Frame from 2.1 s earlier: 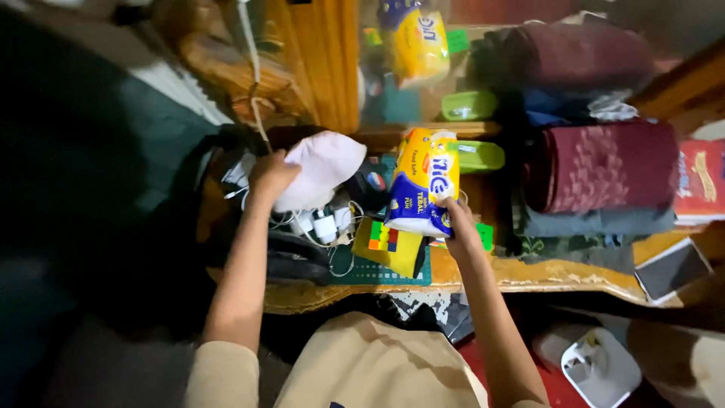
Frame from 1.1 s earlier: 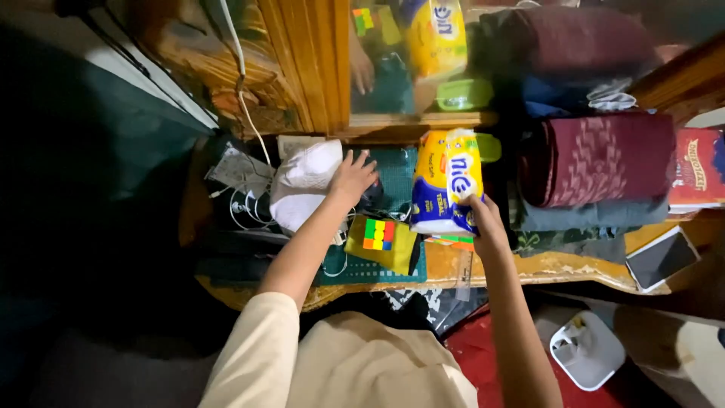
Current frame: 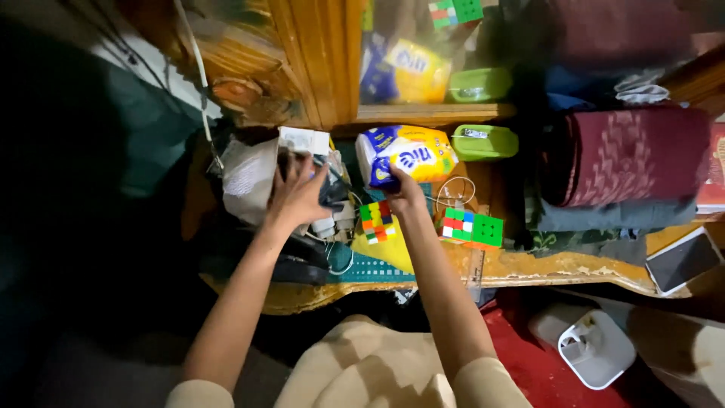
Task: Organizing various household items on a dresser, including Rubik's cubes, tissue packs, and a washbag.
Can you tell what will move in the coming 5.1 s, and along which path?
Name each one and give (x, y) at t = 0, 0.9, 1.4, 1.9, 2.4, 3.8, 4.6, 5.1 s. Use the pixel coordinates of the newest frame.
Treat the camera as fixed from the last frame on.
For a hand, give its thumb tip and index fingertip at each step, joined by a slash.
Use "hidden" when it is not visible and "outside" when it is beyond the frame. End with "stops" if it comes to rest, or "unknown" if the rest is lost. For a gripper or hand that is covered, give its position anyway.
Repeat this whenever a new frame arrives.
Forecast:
round black tape measure with red and blue label: (325, 181) (309, 178) stops
scrambled Rubik's cube with yellow stripe: (377, 221) (377, 221) (377, 221) (377, 221) (377, 221) (465, 235) (469, 245) (469, 245)
scrambled Rubik's cube with red, white and green face: (458, 224) (458, 224) (458, 224) (458, 216) (457, 224) (490, 235) (503, 239) (492, 252)
Rubik's cube with solid green face: (487, 231) (487, 231) (487, 231) (485, 221) (485, 230) (528, 242) (523, 251) (523, 251)
left hand: (328, 214)/(328, 160) (371, 172)/(366, 137) (386, 177)/(379, 145) (454, 241)/(456, 202) (458, 245)/(457, 210) (456, 252)/(462, 216) (428, 246)/(427, 229) (258, 291)/(258, 282)
right hand: (393, 164)/(391, 162) (413, 182)/(422, 158) (421, 183)/(432, 156) (481, 246)/(509, 210) (488, 251)/(511, 219) (486, 268)/(511, 219) (473, 256)/(480, 243) (319, 280)/(322, 252)

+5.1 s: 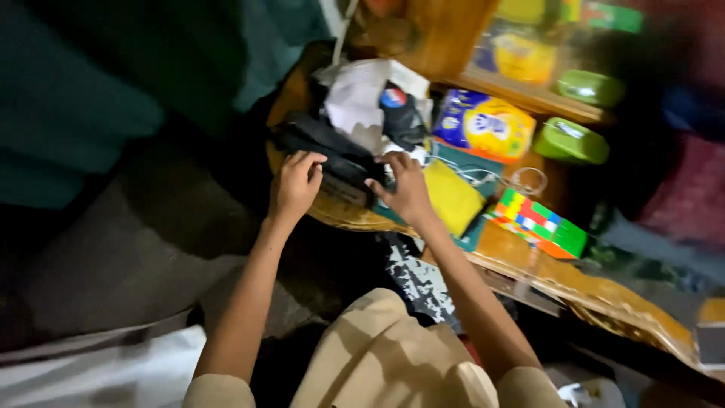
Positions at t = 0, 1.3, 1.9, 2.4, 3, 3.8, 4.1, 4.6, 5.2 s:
white cloth cap: (357, 100) (357, 100) (357, 100) (358, 112) (361, 117) (304, 120) (285, 156) (287, 159) (312, 175)
round black tape measure with red and blue label: (398, 107) (398, 107) (398, 107) (391, 112) (398, 126) (348, 127) (336, 149) (349, 171) (345, 177)
black washbag: (334, 161) (435, 188) (419, 186) (445, 196) stops
left hand: (319, 164)/(322, 157) (409, 177)/(423, 146) (377, 151)/(372, 134) (344, 134)/(331, 99) (330, 118)/(333, 101) (271, 134)/(267, 116) (251, 176)/(247, 163) (266, 180)/(217, 143) (310, 188)/(304, 167)
right hand: (370, 182)/(382, 159) (464, 188)/(471, 172) (438, 204)/(452, 163) (373, 130)/(387, 110) (385, 119)/(397, 114) (358, 112)/(369, 107) (352, 144)/(358, 146) (362, 169)/(374, 163) (359, 174)/(368, 162)

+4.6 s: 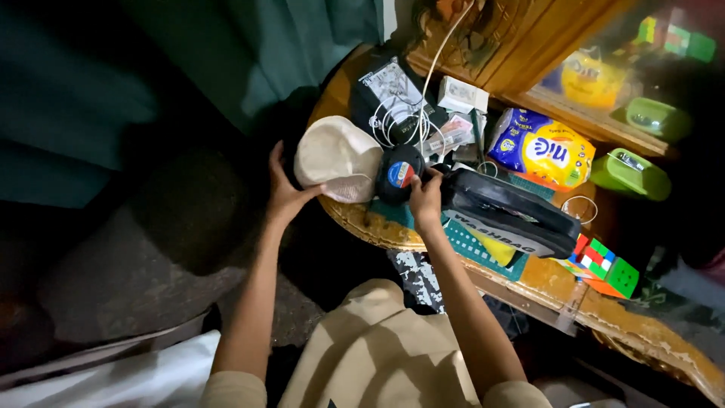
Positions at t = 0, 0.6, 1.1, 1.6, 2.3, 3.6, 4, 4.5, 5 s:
white cloth cap: (338, 159) (359, 176) (349, 192) stops
round black tape measure with red and blue label: (400, 175) (400, 182) (422, 201) stops
small clear plastic tube: (444, 141) (444, 141) (453, 138) (461, 136) (522, 153) (511, 225) hidden hidden hidden
dark green pencil: (476, 133) (476, 133) (476, 133) (476, 133) (476, 133) (476, 133) (476, 133) (476, 133) (553, 129)
left hand: (323, 182)/(275, 140) (365, 192)/(359, 169) (410, 165)/(406, 148) (454, 159)/(467, 140) (491, 166)/(499, 147) (481, 203)/(486, 182) (487, 172)/(475, 172) (461, 146)/(456, 147) (500, 174)/(496, 169)
right hand: (415, 174)/(427, 168) (414, 180)/(423, 169) (455, 143)/(451, 135) (460, 162)/(458, 136) (545, 170)/(544, 167) (539, 220)/(542, 214) (498, 158)/(500, 154) (488, 155)/(494, 154) (540, 163)/(545, 163)

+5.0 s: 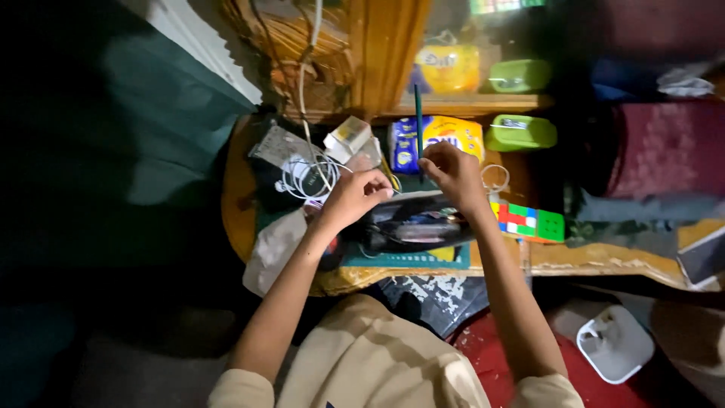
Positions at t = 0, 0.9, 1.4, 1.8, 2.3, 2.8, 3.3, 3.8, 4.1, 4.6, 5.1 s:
black washbag: (417, 223) (436, 228) (438, 231) (438, 231) (438, 231) (438, 231) (424, 224) (426, 224) (435, 223) stops
yellow pencil: (391, 176) (391, 176) (391, 176) (399, 162) (408, 145) (417, 128) (426, 200) (420, 225) stops
bunch of playing cards: (368, 159) (368, 159) (368, 159) (368, 159) (368, 159) (368, 159) (368, 159) (368, 159) (368, 159) (374, 159) (385, 153)
left hand: (390, 190)/(387, 186) (399, 224)/(399, 205) (385, 200)/(385, 191) (395, 184)/(392, 175) (386, 181)/(382, 169) (394, 186)/(389, 175) (405, 212)/(395, 209) (402, 231)/(402, 210) (390, 203)/(388, 188) (371, 181)/(371, 170) (369, 174)/(363, 162)
right hand: (422, 162)/(428, 159) (424, 186)/(425, 180) (394, 165)/(400, 163) (391, 171)/(398, 163) (386, 181)/(399, 173) (402, 154)/(407, 149) (441, 214)/(440, 202) (444, 226)/(439, 213) (424, 193)/(418, 188) (377, 167)/(398, 162) (389, 157)/(393, 152)

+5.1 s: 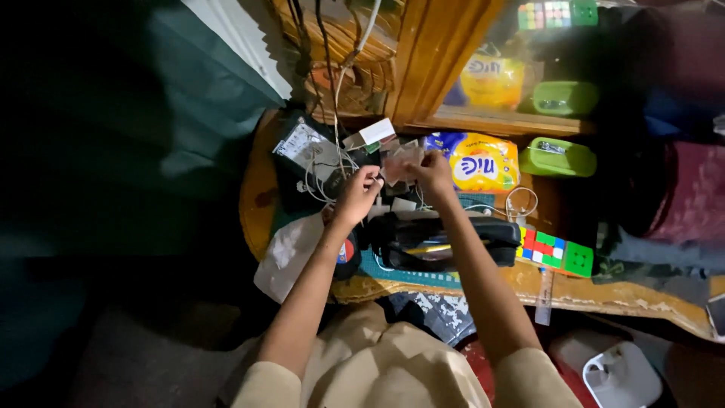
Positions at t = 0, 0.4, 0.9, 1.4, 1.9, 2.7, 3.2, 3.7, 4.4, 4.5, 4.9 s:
black washbag: (444, 243) (444, 243) (444, 243) (444, 243) (444, 243) (444, 243) (444, 243) (444, 243) (433, 230) (432, 228) (439, 231)
bunch of playing cards: (401, 162) (428, 202) (434, 214) (449, 203) (452, 209) (440, 200) (421, 204) (439, 202) (416, 229) (413, 230) (429, 238)
left hand: (383, 182)/(378, 169) (407, 178)/(415, 186) (429, 215)/(421, 199) (430, 216)/(439, 203) (434, 216)/(447, 202) (429, 208)/(426, 192) (418, 204)/(421, 197) (442, 209)/(445, 204) (411, 240)/(418, 207) (409, 238)/(414, 213) (384, 185)/(384, 179)
right hand: (405, 166)/(410, 161) (447, 213)/(444, 198) (468, 212)/(459, 208) (470, 211)/(465, 209) (472, 213)/(473, 209) (479, 213)/(484, 210) (434, 250)/(442, 221) (450, 221)/(448, 198) (420, 237)/(424, 209) (431, 236)/(424, 207) (424, 186)/(422, 182)

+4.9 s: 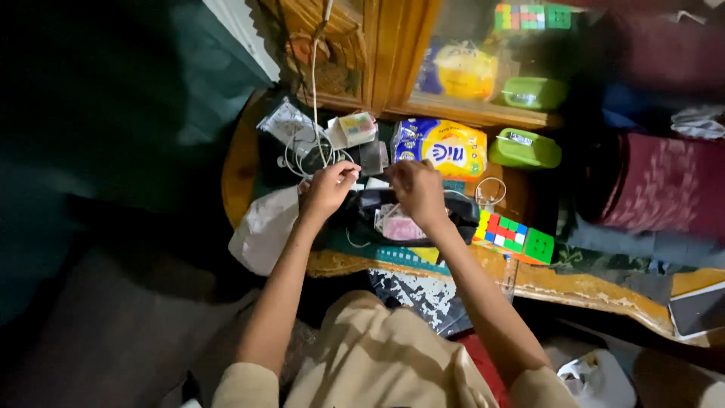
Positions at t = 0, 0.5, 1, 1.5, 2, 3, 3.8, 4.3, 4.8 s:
black washbag: (408, 218) (408, 218) (408, 218) (408, 218) (402, 230) (404, 237) (404, 237) (404, 237) (399, 233)
dark translucent card sleeve: (373, 156) (374, 157) (381, 160) (405, 179) (403, 226) hidden hidden hidden hidden
pale pink card: hidden hidden hidden (368, 164) (368, 164) (375, 162) (379, 171) (399, 217) (397, 233)
left hand: (357, 173)/(358, 168) (365, 170)/(363, 164) (370, 166)/(369, 161) (379, 185)/(375, 175) (385, 234)/(387, 226) (358, 182)/(357, 177) (367, 178)/(362, 163) (380, 217)/(379, 208) (380, 222)/(379, 213)
right hand: (395, 177)/(393, 173) (374, 164)/(394, 164) (388, 161)/(393, 161) (433, 191)/(429, 190) (416, 229)/(411, 221) (372, 174)/(382, 151) (388, 169)/(395, 168) (414, 219)/(417, 209) (412, 243)/(413, 224)

